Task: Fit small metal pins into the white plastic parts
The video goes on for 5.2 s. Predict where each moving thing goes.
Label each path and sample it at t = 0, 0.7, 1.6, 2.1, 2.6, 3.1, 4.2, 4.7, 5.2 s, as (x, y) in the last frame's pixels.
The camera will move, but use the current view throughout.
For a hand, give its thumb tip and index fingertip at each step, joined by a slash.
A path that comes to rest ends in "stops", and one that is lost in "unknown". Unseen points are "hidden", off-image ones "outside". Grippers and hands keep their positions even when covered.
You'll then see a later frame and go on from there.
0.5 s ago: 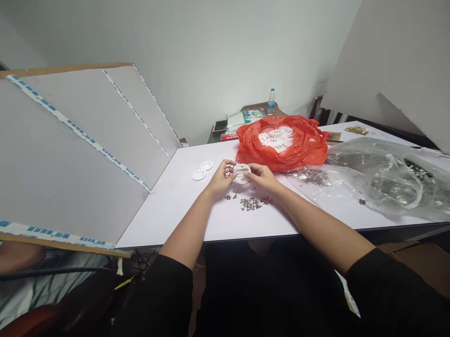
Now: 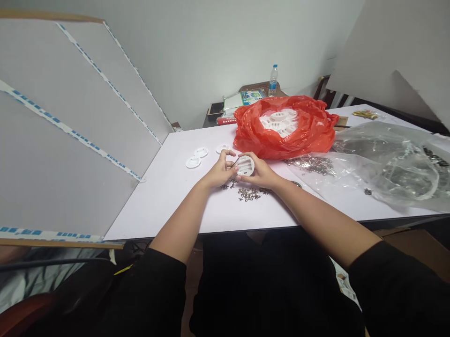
white round plastic disc: (245, 166) (247, 174) stops
thin metal rod tool: (231, 166) (236, 174) (237, 174) stops
left hand: (242, 169)/(235, 157) (234, 175)/(239, 174) (235, 175)/(242, 174) (233, 175)/(239, 177) (231, 176)/(236, 178) (234, 175)/(241, 177) (235, 177)/(240, 179) (235, 177)/(240, 179) (232, 179)/(236, 181)
right hand: (237, 180)/(239, 159) (244, 184)/(242, 169) (245, 184)/(244, 172) stops

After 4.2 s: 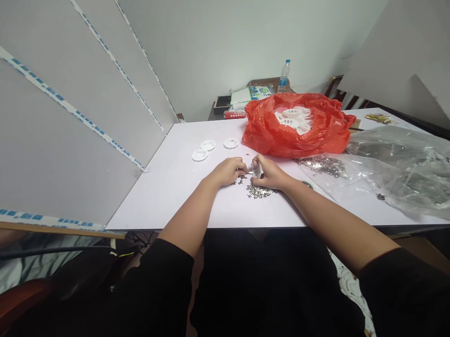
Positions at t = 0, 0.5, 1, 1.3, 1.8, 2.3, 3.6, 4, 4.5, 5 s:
white round plastic disc: (257, 170) (257, 170) (256, 169) (257, 170) (256, 170) (259, 163) (253, 157) (253, 158) (253, 152) (255, 153)
left hand: (243, 172)/(248, 174) (242, 172)/(248, 175) (240, 173)/(244, 176) (239, 174)/(243, 176) (242, 170)/(247, 172) (249, 171)/(252, 164) (249, 162)/(243, 161) (246, 161)/(243, 160) (226, 157)/(227, 153) (231, 163)/(234, 164)
right hand: (253, 180)/(255, 167) (253, 180)/(255, 167) (252, 180)/(255, 168) (252, 180)/(255, 168) (253, 180)/(255, 167) (250, 173)/(255, 156) (255, 157)/(252, 164) (252, 158)/(253, 165) (253, 156)/(256, 160) (255, 158)/(257, 153)

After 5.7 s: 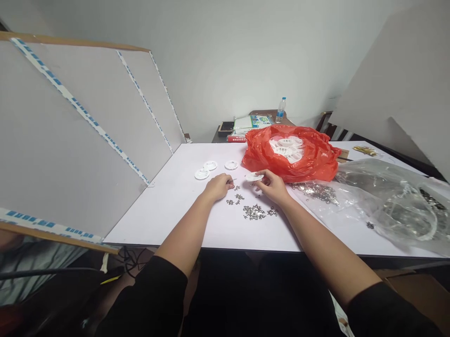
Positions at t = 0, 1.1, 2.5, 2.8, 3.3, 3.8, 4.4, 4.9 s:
left hand: (230, 186)/(231, 187) (239, 196)/(242, 196) (240, 180)/(239, 179) (241, 178)/(240, 177) (241, 182)/(242, 180) (240, 187)/(240, 177) (243, 185)/(242, 176) (246, 182)/(241, 179)
right hand: (254, 182)/(256, 176) (255, 183)/(255, 177) (253, 186)/(252, 177) (254, 188)/(251, 178) (256, 187)/(252, 177) (256, 189)/(250, 179) (252, 188)/(246, 181) (255, 187)/(253, 176)

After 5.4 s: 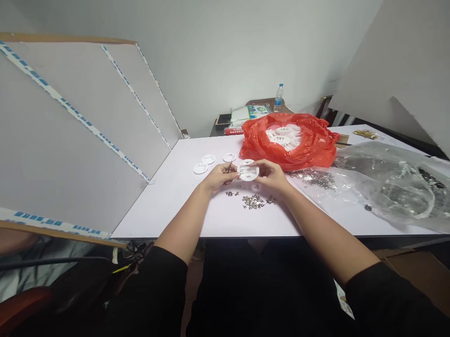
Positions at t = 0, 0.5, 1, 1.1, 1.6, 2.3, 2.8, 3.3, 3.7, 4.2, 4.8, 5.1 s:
white round plastic disc: (248, 172) (249, 173) (250, 175) (251, 175) (253, 180) stops
thin metal rod tool: (229, 167) (227, 167) (234, 171) (235, 171) (244, 181) hidden hidden hidden (246, 178) (245, 180) (244, 181) hidden
left hand: (241, 176)/(236, 173) (242, 176)/(236, 173) (241, 178)/(239, 176) (238, 176)/(240, 173) (242, 183)/(248, 183) (241, 183)/(246, 185) (238, 183)/(244, 186) (237, 184)/(243, 187) (236, 181)/(246, 180) (241, 182)/(247, 183) (238, 182)/(244, 184) (238, 183)/(243, 185)
right hand: (250, 179)/(248, 167) (252, 179)/(248, 168) (256, 181)/(248, 171) (257, 180)/(249, 171) (255, 184)/(248, 176) (256, 185)/(248, 176) (256, 185)/(250, 178) stops

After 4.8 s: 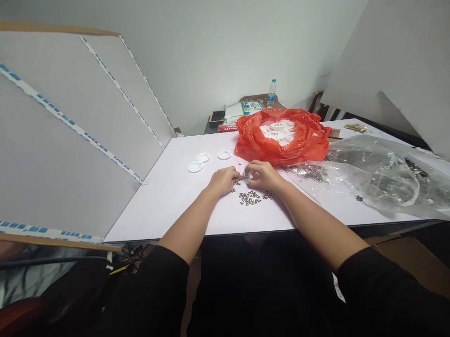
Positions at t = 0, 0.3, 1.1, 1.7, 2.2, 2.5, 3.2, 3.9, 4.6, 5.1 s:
white round plastic disc: (248, 176) (248, 176) (248, 175) (249, 175) (250, 169) (251, 167) (249, 164) (247, 167) (244, 173) (252, 157)
thin metal rod tool: (240, 178) hidden hidden hidden (225, 167) (224, 167) (226, 166) (230, 169) (230, 167) (221, 162)
left hand: (235, 179)/(240, 181) (234, 180)/(239, 182) (234, 181)/(238, 183) (234, 181)/(239, 183) (226, 167)/(231, 165) (226, 167)/(230, 165) (233, 165)/(237, 163) (243, 170)/(244, 166) (241, 173)/(233, 176) (225, 162)/(226, 163)
right hand: (251, 182)/(247, 176) (250, 182)/(246, 176) (250, 182)/(248, 176) (250, 182)/(247, 176) (251, 175)/(251, 168) (247, 171)/(251, 169) (251, 163)/(253, 170) (248, 164)/(249, 175) (242, 172)/(255, 180) (252, 162)/(258, 168)

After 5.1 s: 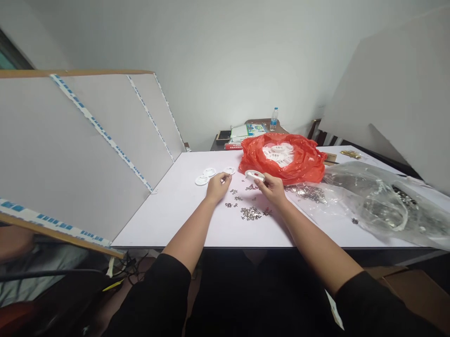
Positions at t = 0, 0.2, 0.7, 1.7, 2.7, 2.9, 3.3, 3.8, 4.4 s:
white round plastic disc: (255, 175) (268, 163) hidden hidden hidden hidden hidden hidden hidden
white round plastic disc: (202, 180) (202, 180) (198, 182) (249, 179) (252, 179) (252, 180) (251, 180) (248, 183) (245, 185)
left hand: (231, 178)/(231, 179) (216, 182)/(216, 177) (210, 184)/(205, 180) (237, 190)/(239, 190) (249, 210)/(250, 210) (248, 209)/(250, 210) (246, 200)/(246, 201) (242, 186)/(244, 184) (237, 183)/(236, 182)
right hand: (255, 180)/(260, 186) (268, 170)/(268, 165) (282, 158)/(283, 152) (252, 182)/(251, 183) (256, 179)/(252, 176) (255, 179)/(252, 176) (255, 179)/(251, 177) (252, 183)/(248, 176) (250, 185)/(246, 178)

